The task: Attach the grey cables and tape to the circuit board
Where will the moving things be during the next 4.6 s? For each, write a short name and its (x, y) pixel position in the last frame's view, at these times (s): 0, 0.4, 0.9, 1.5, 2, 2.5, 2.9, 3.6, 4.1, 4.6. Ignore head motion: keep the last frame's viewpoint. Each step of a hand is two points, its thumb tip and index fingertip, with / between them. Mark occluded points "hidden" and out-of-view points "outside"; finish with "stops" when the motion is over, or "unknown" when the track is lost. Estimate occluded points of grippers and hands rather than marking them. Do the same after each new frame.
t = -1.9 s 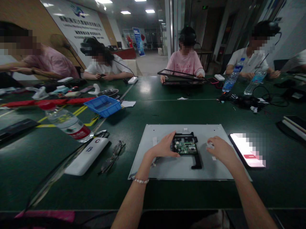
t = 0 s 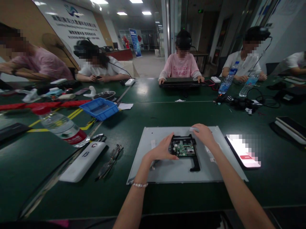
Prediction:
small white tape piece: (192, 129) (192, 132) hidden hidden hidden (191, 136) stops
small white tape piece: (207, 149) (207, 149) (207, 149) (207, 149) (207, 149) (207, 149) (207, 148) (202, 150) (196, 150) (196, 150)
right hand: (195, 130)/(192, 127) (194, 131)/(191, 131) (182, 133)/(179, 133) (180, 137)/(177, 137) (182, 136)/(179, 134) (212, 151)/(209, 144) (211, 152)/(208, 150) (205, 153)/(202, 151) (200, 156)/(195, 152) (201, 158)/(194, 150)

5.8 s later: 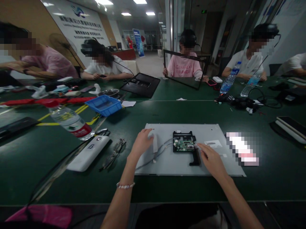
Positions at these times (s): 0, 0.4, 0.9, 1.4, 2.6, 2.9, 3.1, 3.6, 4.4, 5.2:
long white tape strip: (155, 143) (155, 144) (160, 150) (158, 148) (161, 150) (161, 150) (161, 150) (161, 148) (158, 143) (157, 140)
small white tape piece: (196, 146) (196, 146) (196, 146) (197, 146) (197, 146) (197, 146) (197, 146) (196, 145) (202, 146) (203, 146)
left hand: (153, 136)/(154, 130) (153, 137)/(155, 135) (155, 141)/(157, 140) (158, 153)/(161, 149) (162, 153)/(160, 143) (161, 152)/(161, 146) (161, 152)/(162, 148) (165, 159)/(167, 150) (160, 155)/(161, 147) (160, 154)/(160, 144)
right hand: (203, 152)/(197, 145) (202, 153)/(196, 146) (190, 154)/(182, 145) (166, 163)/(162, 158) (169, 166)/(164, 162) (197, 145)/(191, 141) (204, 149)/(199, 145) (201, 149)/(196, 146) (208, 148)/(203, 144) (208, 148)/(202, 145)

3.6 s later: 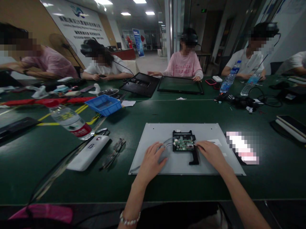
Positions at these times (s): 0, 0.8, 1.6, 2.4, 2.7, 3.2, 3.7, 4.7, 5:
long white tape strip: (160, 148) (158, 142) (156, 140) (153, 141) stops
small white tape piece: (196, 144) (202, 145) stops
left hand: (165, 158)/(167, 149) (159, 154)/(160, 147) (159, 153)/(160, 143) (179, 132)/(179, 133) (179, 130)/(178, 132) (180, 128)/(179, 129) (178, 149)/(177, 127) (175, 153)/(176, 128) (176, 153)/(176, 128)
right hand: (201, 148)/(196, 146) (208, 147)/(202, 143) (207, 147)/(201, 144) (208, 147)/(202, 144) (207, 147)/(201, 144) (208, 147)/(202, 144) (204, 147)/(202, 139) stops

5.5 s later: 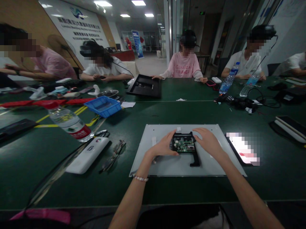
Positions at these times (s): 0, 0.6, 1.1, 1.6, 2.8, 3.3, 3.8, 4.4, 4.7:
small white tape piece: (179, 129) (178, 130) (189, 129) (189, 129) (187, 132) stops
left hand: (177, 155)/(176, 130) (177, 156)/(176, 130) (177, 156)/(176, 130) (177, 156)/(175, 130) (177, 156)/(175, 131) (177, 156)/(175, 131) (177, 156)/(175, 130) (189, 153)/(195, 146) (187, 151)/(194, 148)
right hand: (196, 136)/(192, 131) (180, 129)/(180, 131) (192, 130)/(190, 130) (190, 130)/(189, 130) (190, 135)/(188, 136) (190, 132)/(188, 133) (193, 135)/(189, 133) (207, 147)/(202, 146) (204, 149)/(201, 150)

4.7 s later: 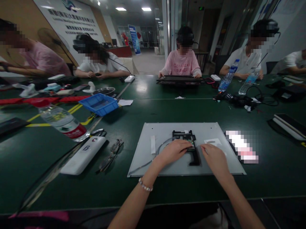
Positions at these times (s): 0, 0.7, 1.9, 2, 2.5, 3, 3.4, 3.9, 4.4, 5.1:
long white tape strip: (153, 144) (153, 144) (157, 145) (160, 148) (161, 149) (161, 149) (161, 151) (162, 151) (155, 142) (154, 140)
left hand: (187, 150)/(194, 146) (187, 151)/(195, 146) (152, 135)/(154, 134) (156, 138)/(157, 138) (157, 145)/(159, 140) (160, 156)/(161, 146) (161, 155)/(161, 146) (163, 157)/(167, 155) (155, 152)/(158, 151) (170, 138)/(172, 130)
right hand: (204, 148)/(201, 148) (200, 150)/(196, 147) (202, 152)/(196, 144) (197, 152)/(191, 144) (168, 165)/(162, 156) (166, 174)/(163, 161) (181, 164)/(175, 156) (200, 150)/(196, 148) (209, 149)/(203, 146) (189, 132)/(186, 131)

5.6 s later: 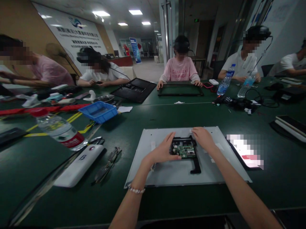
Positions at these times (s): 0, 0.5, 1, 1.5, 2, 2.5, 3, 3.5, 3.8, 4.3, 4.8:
small white tape piece: (191, 131) (192, 132) (192, 132) (192, 132) hidden hidden hidden hidden hidden (187, 138) (187, 138)
right hand: (195, 133)/(191, 133) (196, 134)/(193, 131) (195, 134)/(192, 133) (194, 133)/(192, 132) (189, 138)/(186, 139) (190, 139)/(187, 139) (190, 139)/(187, 138) (190, 139)/(186, 139) (189, 139)/(186, 138) (207, 146)/(203, 140) (208, 153)/(204, 153)

